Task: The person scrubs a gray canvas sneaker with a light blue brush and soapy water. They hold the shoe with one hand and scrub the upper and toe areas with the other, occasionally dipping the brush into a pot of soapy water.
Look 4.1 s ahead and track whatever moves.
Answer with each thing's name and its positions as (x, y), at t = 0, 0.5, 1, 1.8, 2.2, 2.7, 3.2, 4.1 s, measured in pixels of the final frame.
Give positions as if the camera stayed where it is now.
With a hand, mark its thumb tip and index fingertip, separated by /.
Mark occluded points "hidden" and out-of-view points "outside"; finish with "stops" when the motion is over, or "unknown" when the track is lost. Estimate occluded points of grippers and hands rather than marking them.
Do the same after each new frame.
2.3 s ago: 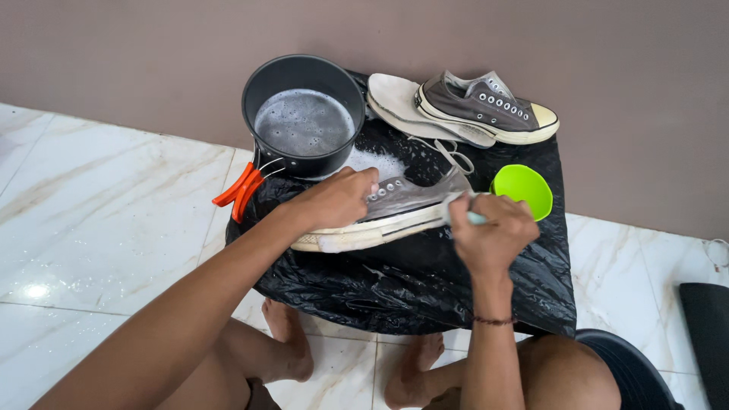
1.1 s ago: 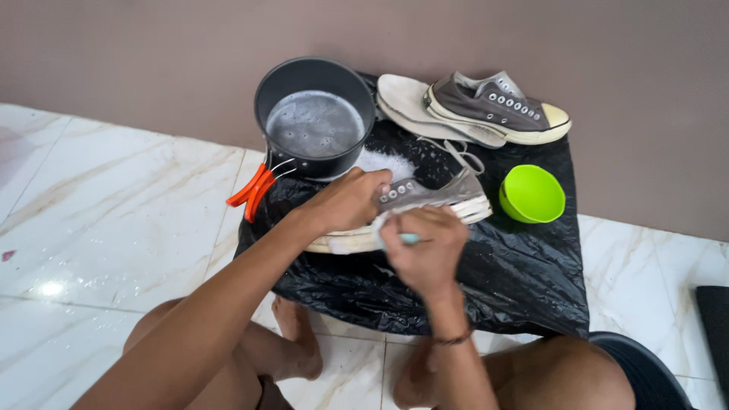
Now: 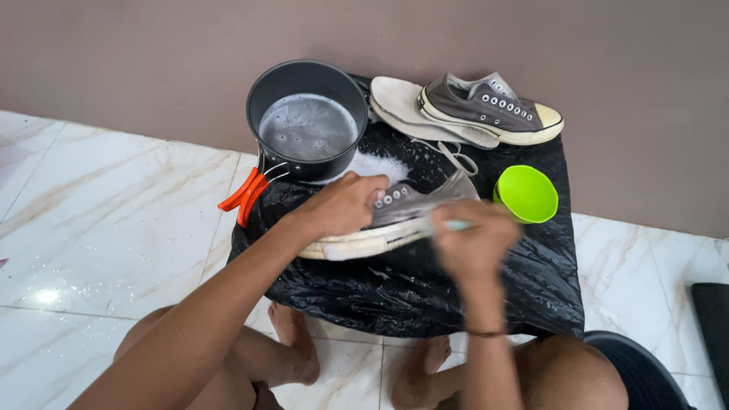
light blue scrub brush: (447, 224) (420, 237) (409, 239) (432, 234) (416, 240) (361, 254) (390, 241) (467, 223)
right hand: (437, 207)/(436, 219) (405, 221)/(406, 234) (389, 226)/(391, 237) (424, 216)/(426, 230) (405, 232)/(406, 236) (354, 235)/(364, 266) (371, 228)/(378, 244) (477, 205)/(479, 229)

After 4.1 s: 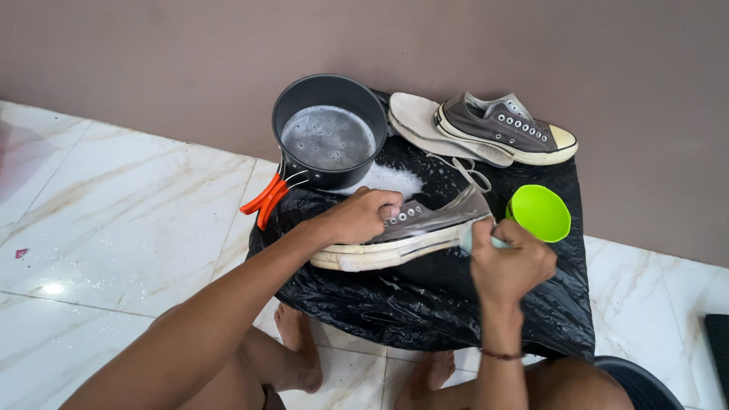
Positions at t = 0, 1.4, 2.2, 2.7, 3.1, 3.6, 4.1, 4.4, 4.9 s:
light blue scrub brush: (480, 238) (400, 263) (479, 237) (479, 238) (478, 242) (471, 244) (412, 261) (495, 238) (394, 250)
right hand: (490, 221)/(492, 245) (391, 246)/(397, 273) (484, 225)/(490, 254) (476, 223)/(480, 239) (495, 224)/(476, 249) (466, 228)/(466, 238) (398, 246)/(406, 263) (507, 222)/(512, 251) (376, 240)/(381, 249)

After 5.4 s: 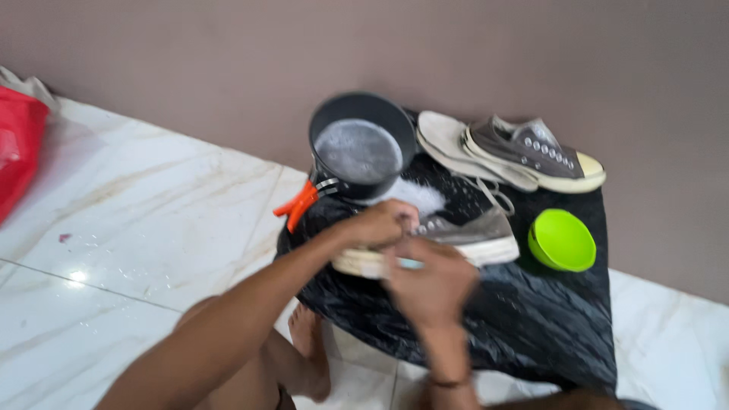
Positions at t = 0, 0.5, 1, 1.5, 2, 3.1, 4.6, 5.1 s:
gray canvas sneaker: (431, 236) (426, 239) (426, 236) (432, 242) (431, 245) (433, 255) (428, 243) (430, 243)
light blue scrub brush: (406, 262) (407, 272) (414, 264) (424, 272) (414, 273) (453, 276) (448, 263) (454, 264)
left hand: (411, 225)/(420, 228) (420, 227)/(419, 232) (419, 230)/(419, 232) (417, 230)/(418, 238) (423, 231)/(426, 235) (424, 236)/(412, 243) (422, 226)/(423, 228) (421, 225)/(424, 228)
right hand: (391, 250)/(395, 257) (394, 254)/(397, 273) (402, 253)/(403, 258) (417, 255)/(416, 255) (405, 260)/(410, 269) (467, 260)/(461, 281) (453, 248)/(460, 267) (455, 250)/(457, 264)

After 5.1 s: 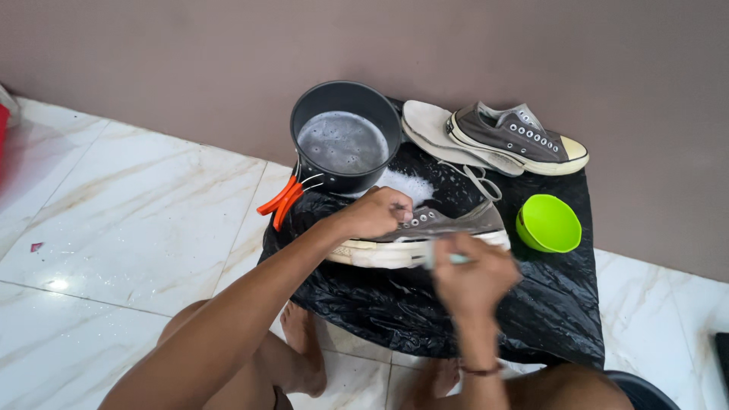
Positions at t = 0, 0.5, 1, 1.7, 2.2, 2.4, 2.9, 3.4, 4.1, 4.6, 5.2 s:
light blue scrub brush: (444, 256) (401, 262) (394, 259) (399, 267) (503, 250) (422, 272) (479, 282) (464, 284) (387, 272) (420, 266) (395, 273)
left hand: (409, 218)/(412, 221) (409, 221)/(412, 223) (409, 224)/(409, 227) (409, 225)/(409, 228) (410, 226)/(410, 229) (408, 225)/(408, 227) (407, 226)/(398, 231) (410, 225)/(398, 233) (410, 226)/(407, 232) (412, 231)/(405, 240) (412, 234)/(404, 241)
right hand: (445, 242)/(447, 256) (389, 246)/(390, 258) (391, 242)/(388, 254) (399, 251)/(394, 268) (516, 234)/(515, 256) (424, 250)/(421, 278) (496, 261)/(501, 278) (500, 255)/(497, 269) (367, 264)/(371, 259) (401, 256)/(401, 256) (373, 265)/(378, 266)

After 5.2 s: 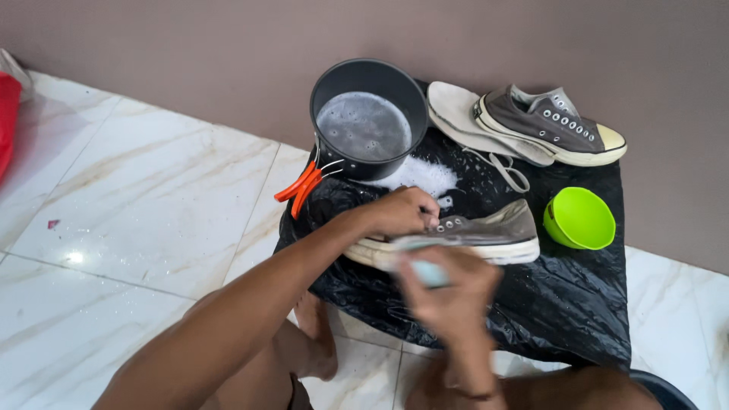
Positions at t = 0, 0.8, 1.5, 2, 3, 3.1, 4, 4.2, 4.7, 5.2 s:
gray canvas sneaker: (444, 236) (444, 237) (443, 235) (442, 233) (441, 234) (439, 234) (441, 234) (441, 234) (442, 247) (446, 268)
light blue scrub brush: (421, 268) (458, 273) (392, 271) (389, 272) (402, 273) (411, 274) (413, 267) (462, 268) (498, 285) (534, 294)
left hand: (434, 224)/(426, 232) (432, 222)/(432, 234) (433, 218)/(424, 227) (432, 218)/(434, 220) (433, 219)/(436, 222) (430, 218)/(432, 219) (432, 220)/(436, 220) (432, 217)/(436, 218) (440, 217)/(416, 221) (471, 245)/(439, 254)
right hand: (398, 258)/(403, 260) (461, 249)/(461, 277) (387, 254)/(391, 276) (386, 257)/(391, 282) (401, 255)/(404, 284) (410, 258)/(413, 287) (414, 248)/(415, 275) (469, 249)/(471, 267) (526, 274)/(518, 294) (590, 273)/(540, 253)

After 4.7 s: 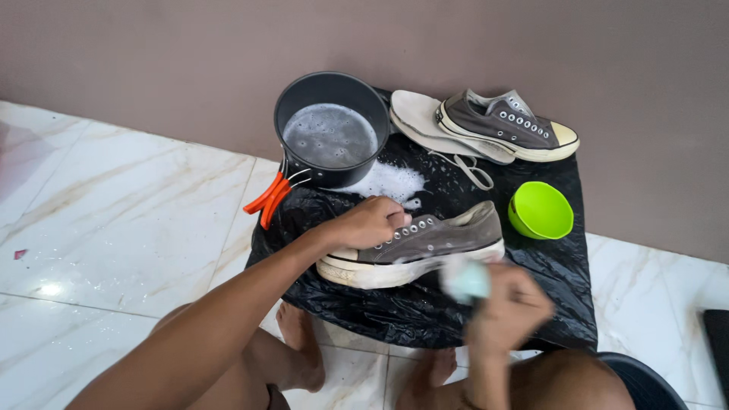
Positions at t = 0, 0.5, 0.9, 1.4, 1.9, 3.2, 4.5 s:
gray canvas sneaker: (412, 247) (414, 266) (427, 240) (431, 226) (429, 227) (433, 228) (435, 233)
light blue scrub brush: (466, 279) (502, 285) (506, 272) (455, 272) (456, 270) (426, 288) (472, 244)
left hand: (409, 219)/(385, 224) (437, 242)/(406, 254) (437, 195)/(406, 218) (418, 190)/(406, 214) (415, 197)/(394, 219) (419, 202)/(396, 224) (425, 207)/(417, 229)
right hand: (491, 266)/(484, 285) (549, 261)/(505, 245) (554, 249)/(521, 269) (429, 275)/(449, 252) (431, 270)/(464, 250) (406, 294)/(437, 271) (454, 234)/(471, 229)

